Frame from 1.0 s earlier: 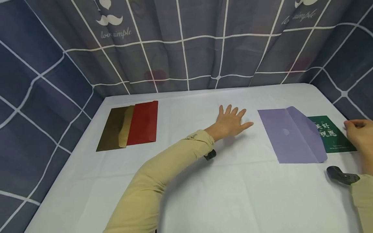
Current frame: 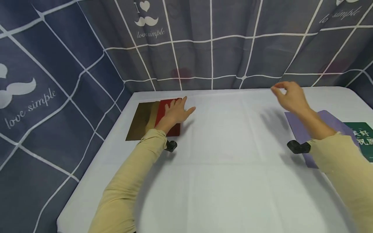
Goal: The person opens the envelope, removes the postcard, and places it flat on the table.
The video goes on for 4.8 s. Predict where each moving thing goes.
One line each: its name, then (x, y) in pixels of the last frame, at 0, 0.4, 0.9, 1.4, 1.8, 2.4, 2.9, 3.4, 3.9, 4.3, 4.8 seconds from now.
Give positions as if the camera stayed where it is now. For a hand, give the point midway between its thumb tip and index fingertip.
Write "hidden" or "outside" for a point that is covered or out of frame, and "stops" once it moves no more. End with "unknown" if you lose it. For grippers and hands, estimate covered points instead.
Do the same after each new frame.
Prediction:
red envelope: (170, 118) (170, 118) (169, 117) (168, 117) (170, 117) (181, 119) (196, 123) (213, 129) (222, 137) (225, 139) (226, 140)
left hand: (190, 101) (169, 108) (165, 118) unknown
right hand: (276, 85) (209, 100) (171, 126) (171, 130) unknown

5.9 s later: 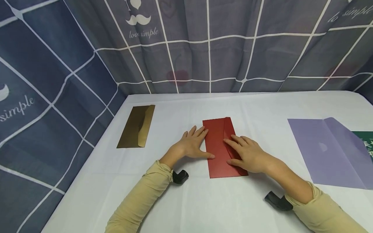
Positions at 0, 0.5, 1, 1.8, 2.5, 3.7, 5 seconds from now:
red envelope: (223, 147) (224, 146) (224, 146) (225, 146) (225, 147) (230, 147) (231, 146)
right hand: (226, 152) (226, 151) (227, 150) (230, 149) (235, 148) (246, 145) (244, 149)

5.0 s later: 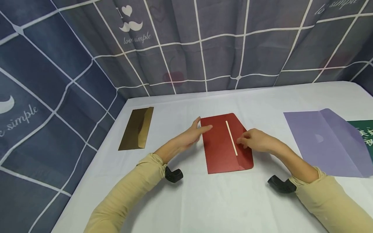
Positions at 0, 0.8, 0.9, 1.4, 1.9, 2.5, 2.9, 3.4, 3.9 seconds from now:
cream postcard with red writing: (231, 138) (234, 136) (235, 135) (237, 132) (237, 133) (236, 134) (236, 135) (236, 137) (238, 139)
left hand: (203, 122) (214, 131) (215, 131) (215, 130) (214, 133) (213, 133) (209, 133) (212, 135) unknown
right hand: (239, 145) (237, 142) (237, 139) (237, 137) (239, 139) (238, 138) (237, 139) (237, 142) (240, 144)

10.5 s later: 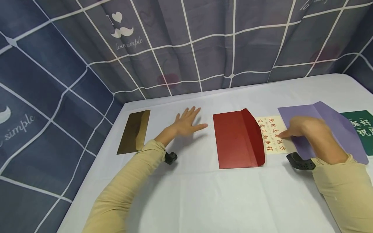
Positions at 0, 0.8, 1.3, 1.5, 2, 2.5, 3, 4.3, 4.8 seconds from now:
gold envelope: (134, 131) (135, 131) (154, 137) (162, 142) (176, 149) (180, 153) (184, 151) (188, 150) (188, 150)
left hand: (201, 115) (138, 124) (158, 131) (168, 134) (185, 139) (186, 142) (180, 142) unknown

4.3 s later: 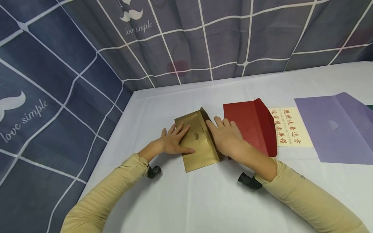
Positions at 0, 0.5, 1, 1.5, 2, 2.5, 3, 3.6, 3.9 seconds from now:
right hand: (211, 132) (215, 142) (204, 139) (198, 138) (197, 138) (199, 137) (201, 136) (200, 135) (201, 138)

